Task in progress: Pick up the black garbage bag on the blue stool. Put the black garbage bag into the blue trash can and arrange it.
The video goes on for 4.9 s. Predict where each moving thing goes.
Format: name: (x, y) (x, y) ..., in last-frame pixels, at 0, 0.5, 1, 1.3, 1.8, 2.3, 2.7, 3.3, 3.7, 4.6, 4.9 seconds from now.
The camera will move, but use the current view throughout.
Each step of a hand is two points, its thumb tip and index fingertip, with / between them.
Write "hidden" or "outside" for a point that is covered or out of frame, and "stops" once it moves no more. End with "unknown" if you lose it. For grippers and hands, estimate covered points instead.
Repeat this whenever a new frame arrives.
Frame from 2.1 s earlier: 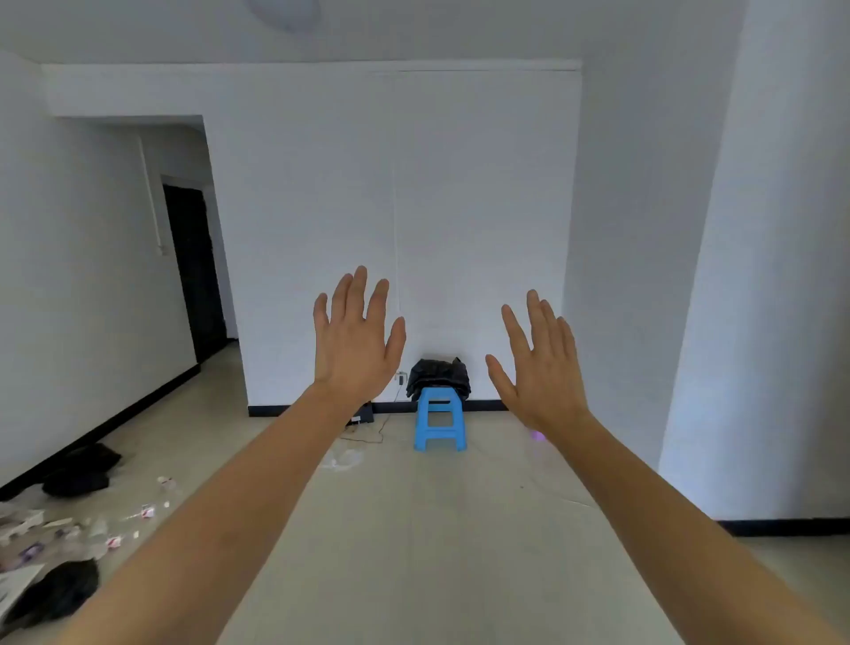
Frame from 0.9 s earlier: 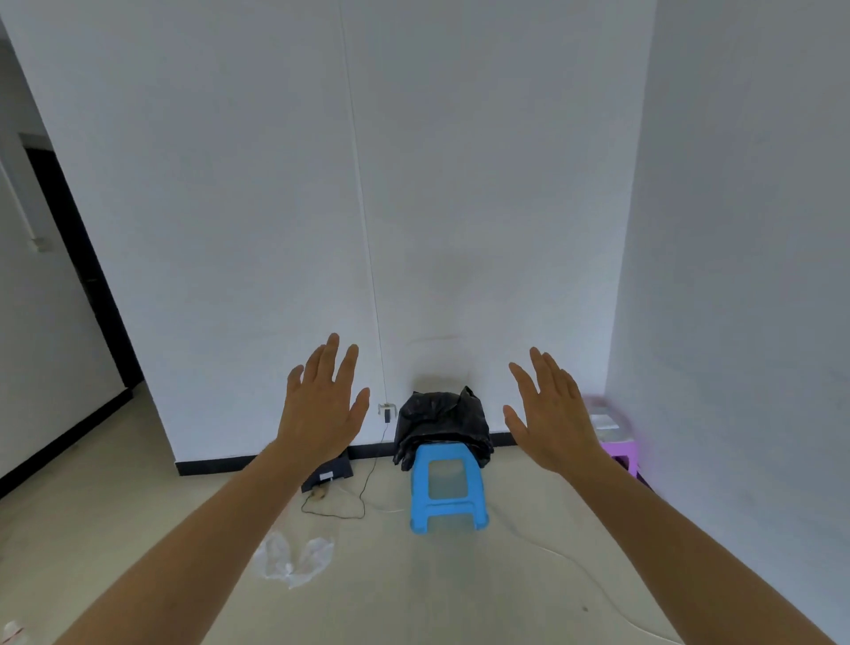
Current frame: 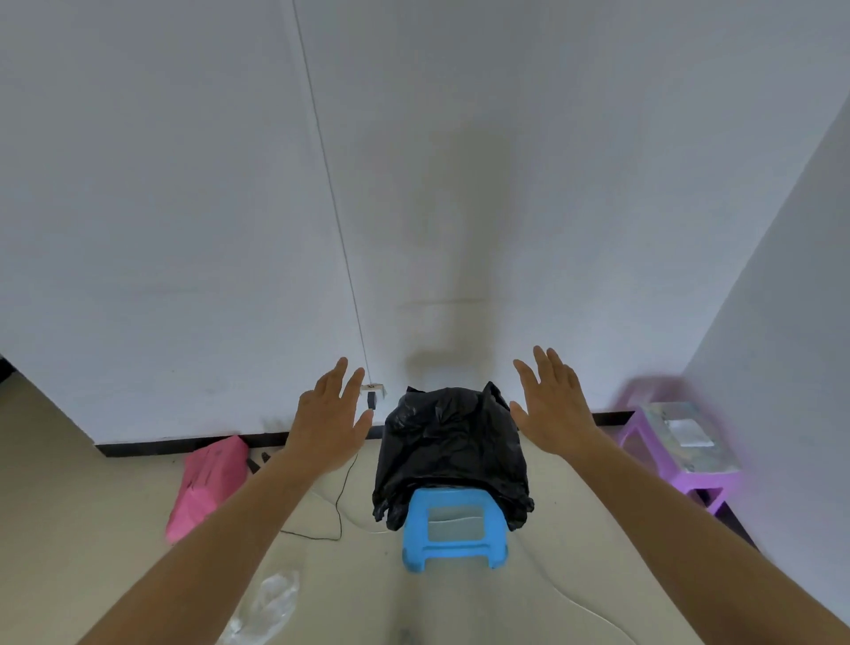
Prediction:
black garbage bag: (450, 442) (450, 442) (455, 430) (464, 416) (557, 456) outside hidden hidden hidden hidden hidden
left hand: (370, 407)/(358, 365) (401, 428)/(403, 419) (418, 489)/(419, 468) (422, 422)/(431, 412) (484, 403)/(497, 390) outside unknown
right hand: (512, 397)/(522, 355) (486, 437)/(494, 416) (488, 455)/(487, 454) (503, 407)/(508, 408) (649, 508)/(660, 491) outside unknown

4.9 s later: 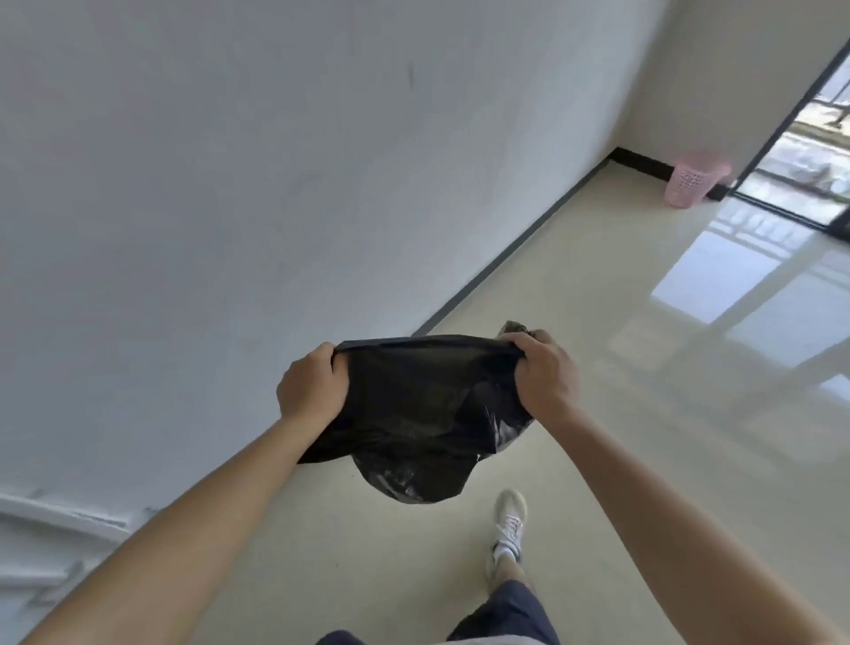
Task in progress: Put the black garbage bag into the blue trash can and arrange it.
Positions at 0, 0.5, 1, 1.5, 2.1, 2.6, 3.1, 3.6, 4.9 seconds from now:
black garbage bag: (425, 412) (429, 327) (401, 383) (406, 400) (392, 377) (386, 377) (388, 393) stops
blue plastic trash can: (385, 381) (385, 381) (385, 381) (385, 381) (385, 381) (385, 381) (385, 381) (385, 381) (409, 411)
left hand: (333, 352)/(336, 372) (376, 325)/(380, 340) (362, 377)/(364, 386) (371, 392)/(368, 399) (356, 367)/(349, 367) (347, 368)/(344, 368) (364, 394)/(358, 383) (349, 395)/(352, 397) (350, 381)/(350, 376)
right hand: (531, 359)/(498, 337) (460, 299)/(450, 280) (424, 365)/(418, 353) (425, 374)/(418, 362) (405, 350)/(398, 339) (405, 353)/(403, 353) (405, 398)/(400, 395) (405, 355)/(408, 356) (399, 352)/(407, 356)

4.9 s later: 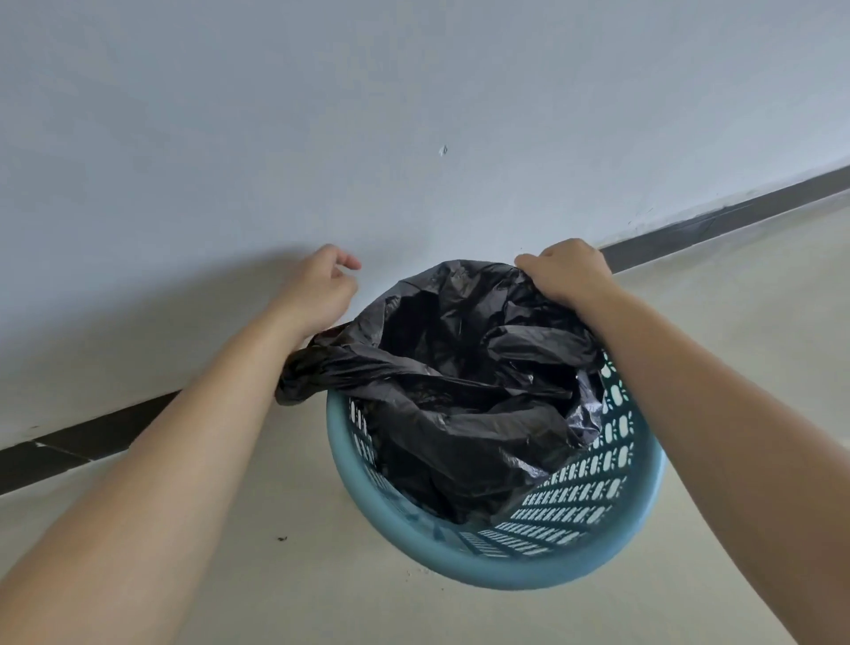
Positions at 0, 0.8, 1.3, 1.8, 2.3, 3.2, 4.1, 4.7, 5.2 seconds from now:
black garbage bag: (458, 379) (469, 381) (474, 398) (474, 397) (491, 385) (482, 379) (480, 391) (479, 381) (466, 380)
blue plastic trash can: (494, 446) (465, 439) (465, 439) (465, 439) (465, 439) (465, 439) (465, 439) (468, 444) (469, 476)
left hand: (357, 282)/(363, 271) (382, 282)/(346, 245) (318, 387)/(312, 332) (316, 424)/(322, 395) (449, 428)/(407, 461) (455, 510)/(440, 505) (349, 419)/(312, 342) (416, 399)/(395, 363) (487, 521)/(457, 442)
right hand: (527, 262)/(552, 277) (587, 273)/(598, 263) (631, 388)/(598, 337) (656, 363)/(655, 327) (549, 397)/(594, 397) (596, 422)/(598, 406) (600, 395)/(660, 367) (585, 391)/(574, 331) (558, 378)/(577, 333)

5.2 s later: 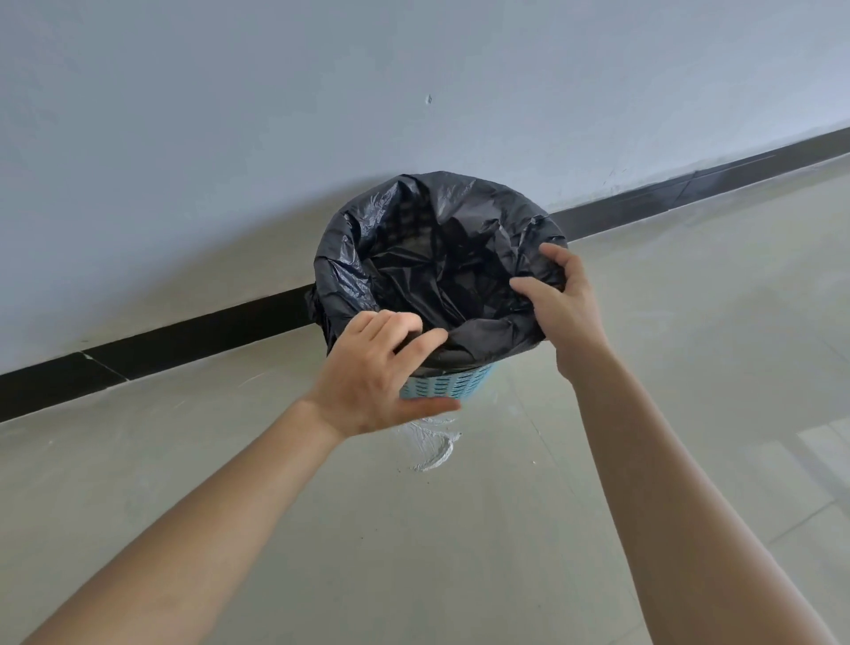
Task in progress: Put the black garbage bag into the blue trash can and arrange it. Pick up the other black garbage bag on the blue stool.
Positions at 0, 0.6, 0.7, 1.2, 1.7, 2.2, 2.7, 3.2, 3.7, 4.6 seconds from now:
blue plastic trash can: (441, 346) (439, 325) (438, 321) (445, 303) (447, 318) stops
left hand: (454, 381)/(433, 326) (344, 288)/(322, 223) (342, 287)/(321, 222) (352, 254)/(328, 223) unknown
right hand: (516, 279)/(535, 246) (484, 286)/(474, 269) (480, 255)/(469, 234) (532, 236)/(551, 210) unknown

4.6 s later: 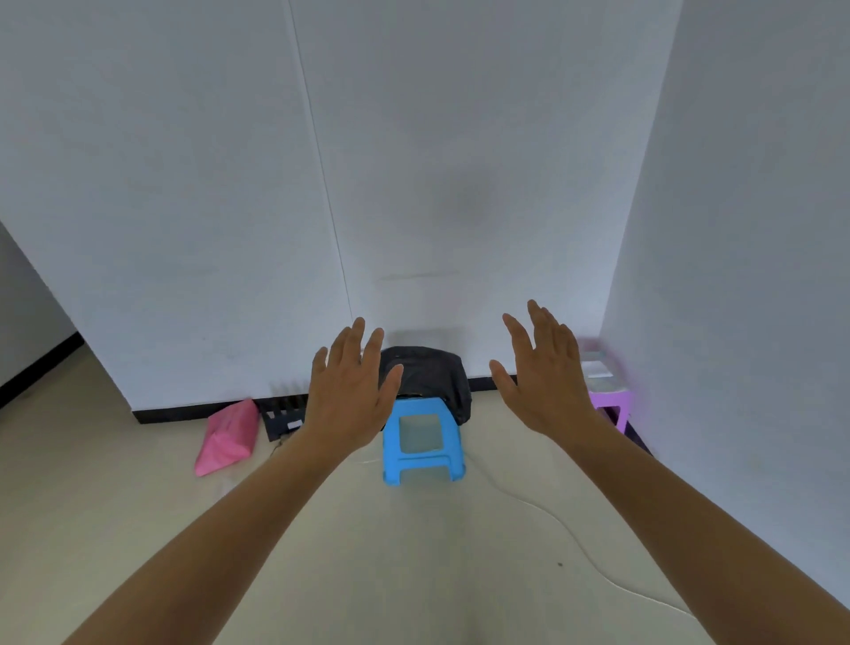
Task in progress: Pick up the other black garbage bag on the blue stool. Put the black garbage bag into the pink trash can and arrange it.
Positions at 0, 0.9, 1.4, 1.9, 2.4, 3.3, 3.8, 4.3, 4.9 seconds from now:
black garbage bag: (425, 374) (425, 374) (425, 374) (411, 363) (421, 306) (560, 546) hidden hidden hidden
left hand: (397, 366)/(376, 338) (365, 289)/(363, 281) (389, 373)/(388, 369) (381, 371)/(381, 374) (400, 258)/(401, 260) (595, 485)/(603, 490) unknown
right hand: (497, 359)/(511, 317) (414, 300)/(421, 284) (432, 376)/(436, 364) (432, 379)/(432, 379) (449, 289)/(449, 286) outside unknown

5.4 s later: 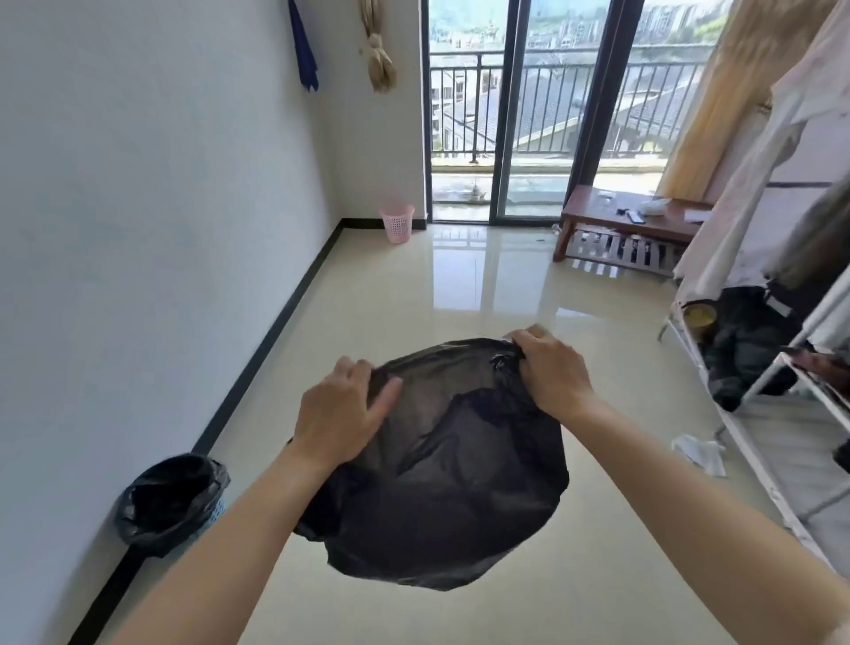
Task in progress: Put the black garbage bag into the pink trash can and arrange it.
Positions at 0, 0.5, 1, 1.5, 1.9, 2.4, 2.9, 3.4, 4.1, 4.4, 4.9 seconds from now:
black garbage bag: (445, 465) (443, 236) (424, 165) (417, 141) (416, 125) (397, 120) (396, 153) (396, 199) (394, 209) stops
left hand: (395, 384)/(369, 380) (426, 212)/(417, 210) (400, 157)/(393, 154) (400, 142)/(400, 128) (395, 120)/(389, 125) (384, 131)/(382, 128) (384, 158)/(382, 156) (385, 196)/(383, 198) (387, 206)/(386, 205) (385, 202)/(382, 207) (386, 214)/(386, 218)
right hand: (528, 357)/(507, 342) (492, 226)/(494, 218) (456, 178)/(447, 162) (448, 138)/(447, 137) (436, 122)/(439, 125) (410, 127)/(411, 123) (408, 157)/(409, 158) (403, 203)/(403, 205) (400, 210)/(402, 207) (405, 204)/(409, 203) (407, 205)/(409, 208)

